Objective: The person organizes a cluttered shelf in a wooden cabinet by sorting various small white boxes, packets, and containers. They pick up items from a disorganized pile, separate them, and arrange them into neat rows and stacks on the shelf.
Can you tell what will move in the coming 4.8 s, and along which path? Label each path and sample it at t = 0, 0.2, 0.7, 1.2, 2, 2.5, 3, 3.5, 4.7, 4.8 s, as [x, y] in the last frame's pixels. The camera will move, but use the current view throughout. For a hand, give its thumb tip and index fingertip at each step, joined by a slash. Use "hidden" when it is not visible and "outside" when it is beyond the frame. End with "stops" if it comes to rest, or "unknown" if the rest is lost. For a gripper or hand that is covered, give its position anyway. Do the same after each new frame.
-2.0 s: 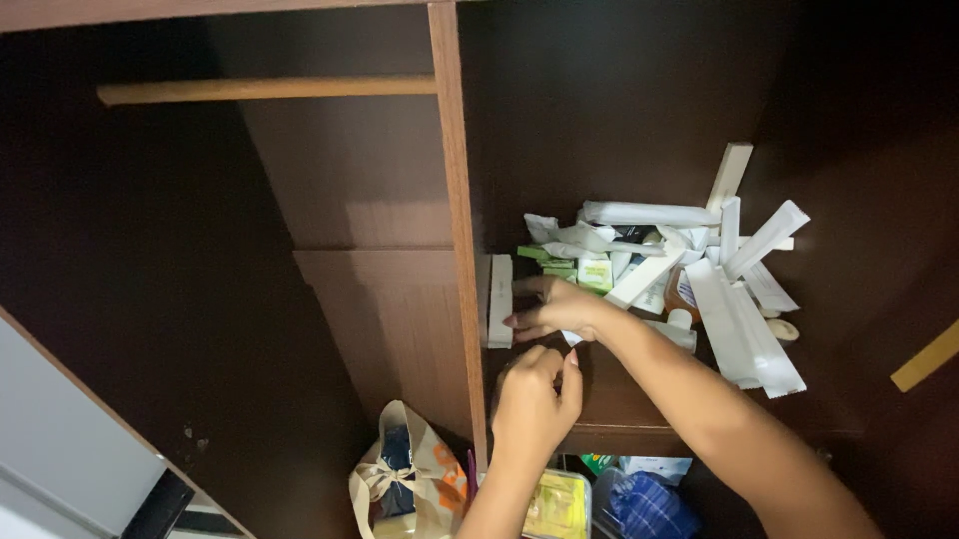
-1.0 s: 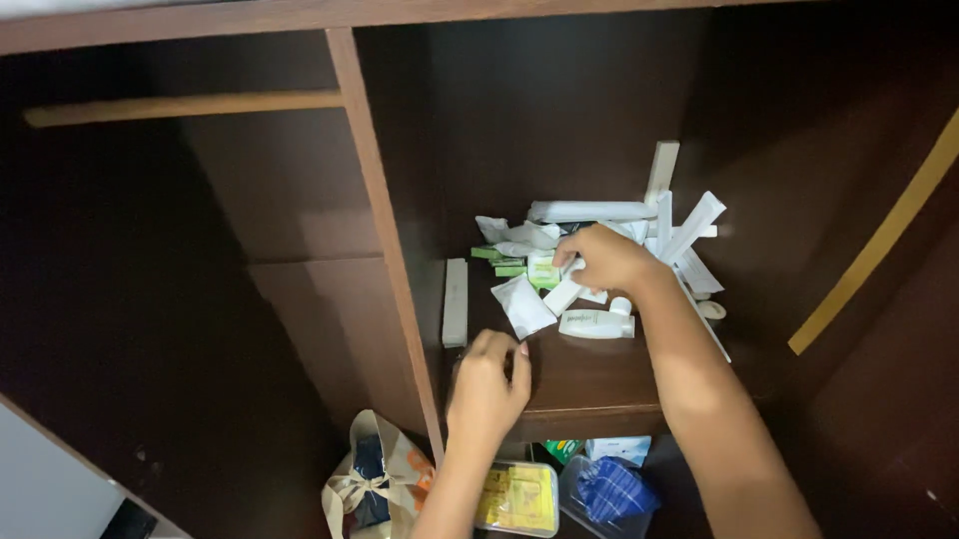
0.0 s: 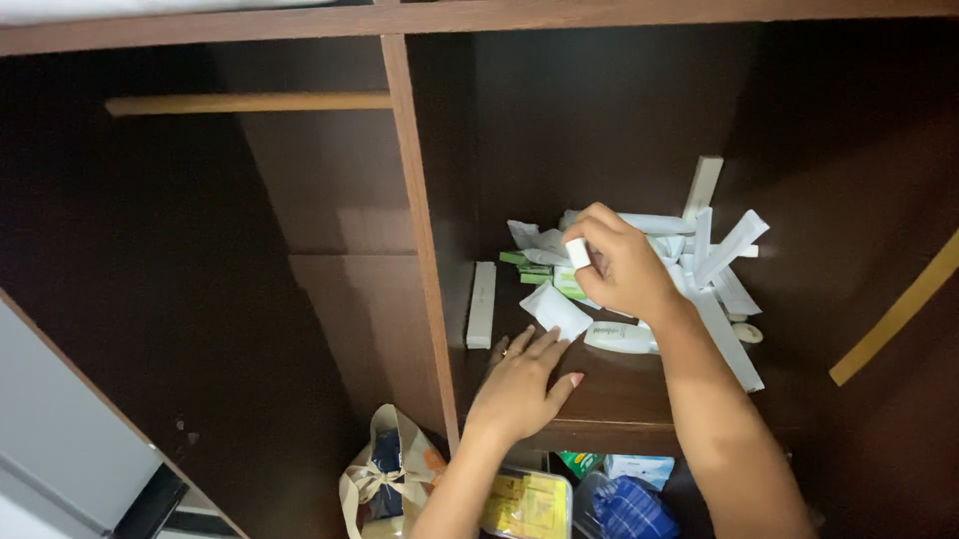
slim white box: [578, 255] [556, 253] [524, 303] [503, 305] stops
left hand: [574, 378]/[563, 346] [563, 360]/[549, 339] [549, 355]/[545, 364] [522, 363]/[521, 371] [531, 370]/[528, 375] [538, 371]/[532, 380] [539, 371]/[533, 378] [539, 375]/[532, 386] stops
right hand: [589, 269]/[564, 249] [581, 263]/[561, 239] [527, 313]/[525, 293] [530, 341]/[518, 311] [517, 344]/[506, 304] [512, 333]/[502, 310] [497, 329]/[498, 308] [502, 292]/[511, 275] [695, 208]/[712, 173] [696, 208]/[722, 166]

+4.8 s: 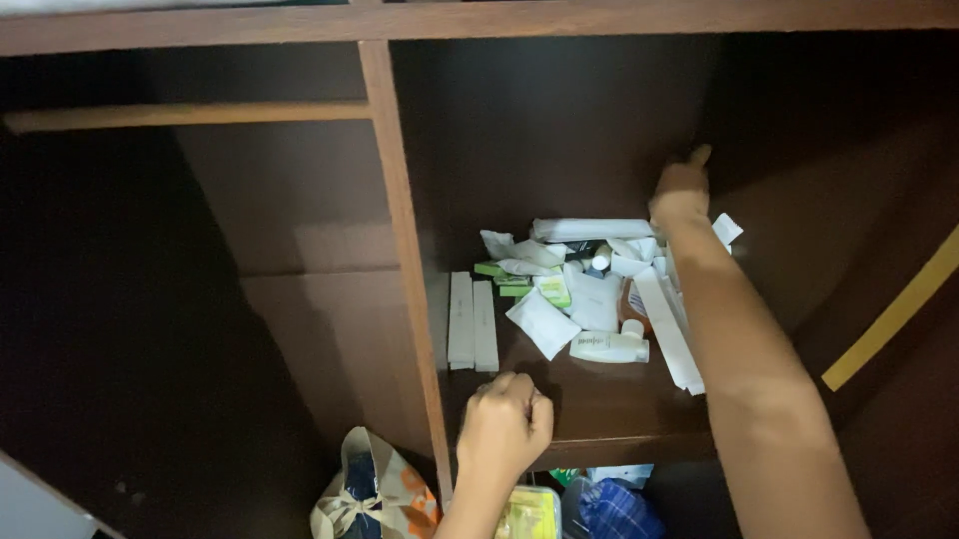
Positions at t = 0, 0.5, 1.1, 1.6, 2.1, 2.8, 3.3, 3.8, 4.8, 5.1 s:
slim white box: hidden [583, 189] [526, 305] [495, 316] [479, 327] [476, 319] [478, 319] [472, 328] stops
left hand: [532, 399]/[526, 410] [529, 391]/[522, 383] [530, 389]/[508, 363] [541, 394]/[510, 404] [540, 414]/[510, 426] [548, 414]/[519, 437] stops
right hand: [667, 208]/[689, 166] [614, 153]/[625, 134] [523, 242]/[527, 234] [487, 306]/[494, 283] [472, 321]/[482, 304] [486, 362]/[476, 319] [484, 357]/[484, 300] [484, 380]/[473, 308] [631, 243]/[633, 245] [691, 269]/[687, 263]

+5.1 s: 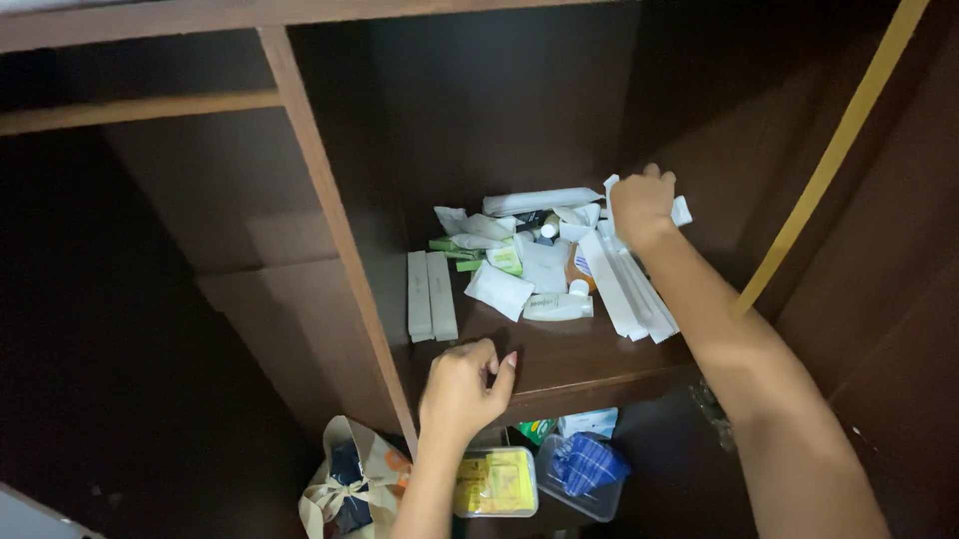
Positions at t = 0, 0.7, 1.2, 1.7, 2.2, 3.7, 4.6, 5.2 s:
slim white box: hidden [595, 163] [495, 256] [464, 263] [412, 273] [405, 284] [399, 291] [399, 291]
left hand: [509, 360]/[489, 378] [505, 366]/[485, 382] [496, 348]/[475, 337] [499, 348]/[477, 337] [508, 363]/[485, 369] [474, 361]/[470, 366] [470, 355]/[455, 346] [466, 355]/[457, 351]
right hand: [639, 217]/[635, 212] [607, 118]/[627, 124] [513, 178]/[518, 161] [472, 257]/[477, 246] [405, 272]/[425, 244] [420, 290]/[431, 269] [442, 264]/[443, 262] [449, 265]/[455, 261]

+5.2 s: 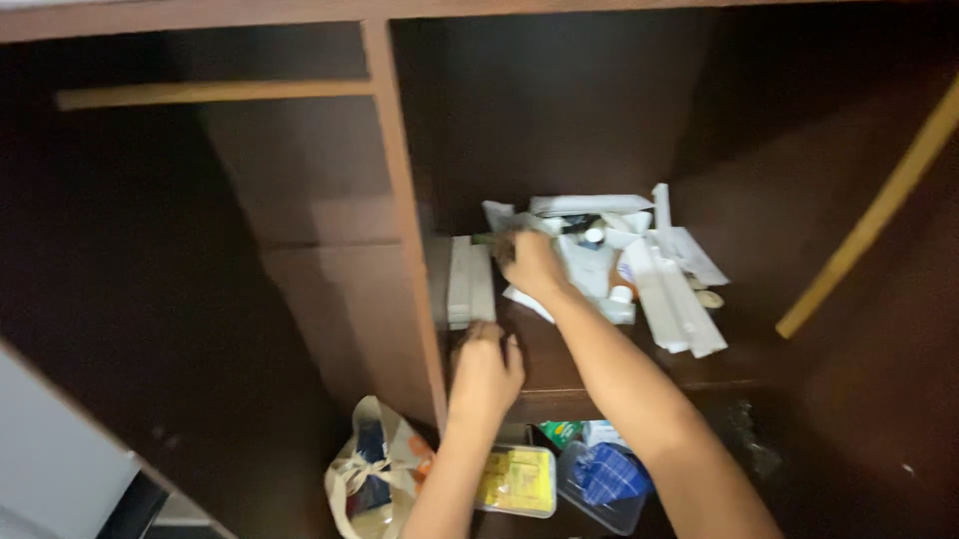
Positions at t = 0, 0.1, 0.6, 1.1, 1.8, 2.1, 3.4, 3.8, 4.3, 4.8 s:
left hand: [513, 343]/[504, 339] [518, 349]/[510, 355] [528, 360]/[520, 357] [527, 363]/[521, 358] [525, 357]/[519, 351] [525, 357]/[520, 350] [528, 356]/[524, 350] [529, 354]/[525, 350] [523, 355]/[519, 347] [521, 356]/[517, 350]
right hand: [503, 256]/[508, 253] [516, 242]/[513, 237] [651, 218]/[636, 214] [590, 232]/[575, 218] [580, 227]/[570, 219] [556, 244]/[544, 215] [677, 220]/[664, 218] [671, 228]/[665, 219] [695, 240]/[667, 233] [601, 302]/[602, 281]

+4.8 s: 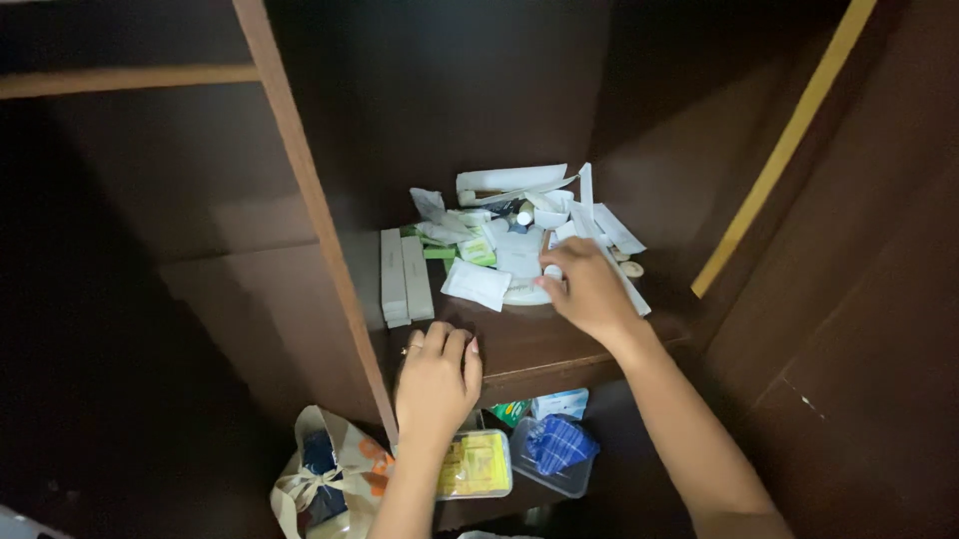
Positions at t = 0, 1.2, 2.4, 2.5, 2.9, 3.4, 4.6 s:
slim white box: [580, 273] [580, 273] [580, 273] [580, 273] [580, 273] [580, 273] [515, 241]
small white sachet: [477, 284] [499, 310] [498, 349] [508, 331] [470, 314] [463, 319] [463, 319]
left hand: [471, 345]/[466, 340] [491, 366]/[476, 343] [493, 367]/[477, 363] [472, 348]/[473, 341] [471, 365]/[470, 355] [463, 364]/[463, 355] [464, 370]/[463, 361]
right hand: [542, 284]/[541, 263] [503, 326]/[504, 288] [525, 349]/[521, 350] [536, 326]/[536, 334] [523, 335]/[500, 332] [581, 269]/[612, 240] [533, 268]/[533, 244]

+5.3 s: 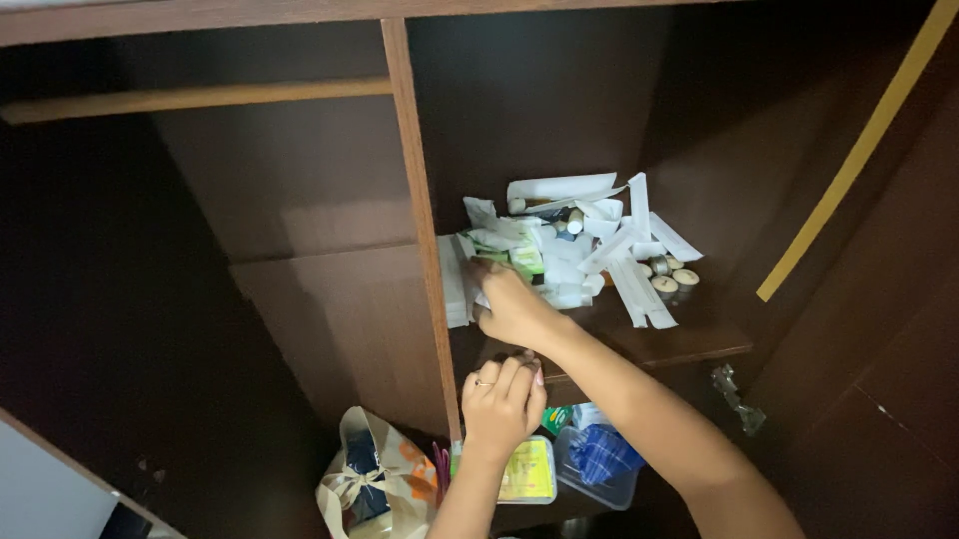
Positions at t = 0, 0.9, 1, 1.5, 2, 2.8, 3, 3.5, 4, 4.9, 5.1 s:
left hand: [534, 374]/[530, 363] [540, 373]/[538, 363] [541, 371]/[534, 368] [537, 372]/[529, 371] [536, 368]/[530, 368] [542, 367]/[537, 354] [544, 368]/[541, 351] [550, 360]/[545, 350] [544, 363]/[543, 351] [545, 373]/[549, 355] [547, 373]/[549, 352]
right hand: [487, 309]/[468, 273] [475, 318]/[471, 287] [474, 317]/[468, 287] [466, 320]/[472, 299] [476, 319]/[479, 290] [485, 307]/[477, 284] [501, 261]/[493, 235] [646, 176]/[633, 165] [680, 215]/[659, 211] [525, 248]/[509, 246] [506, 255]/[497, 238]

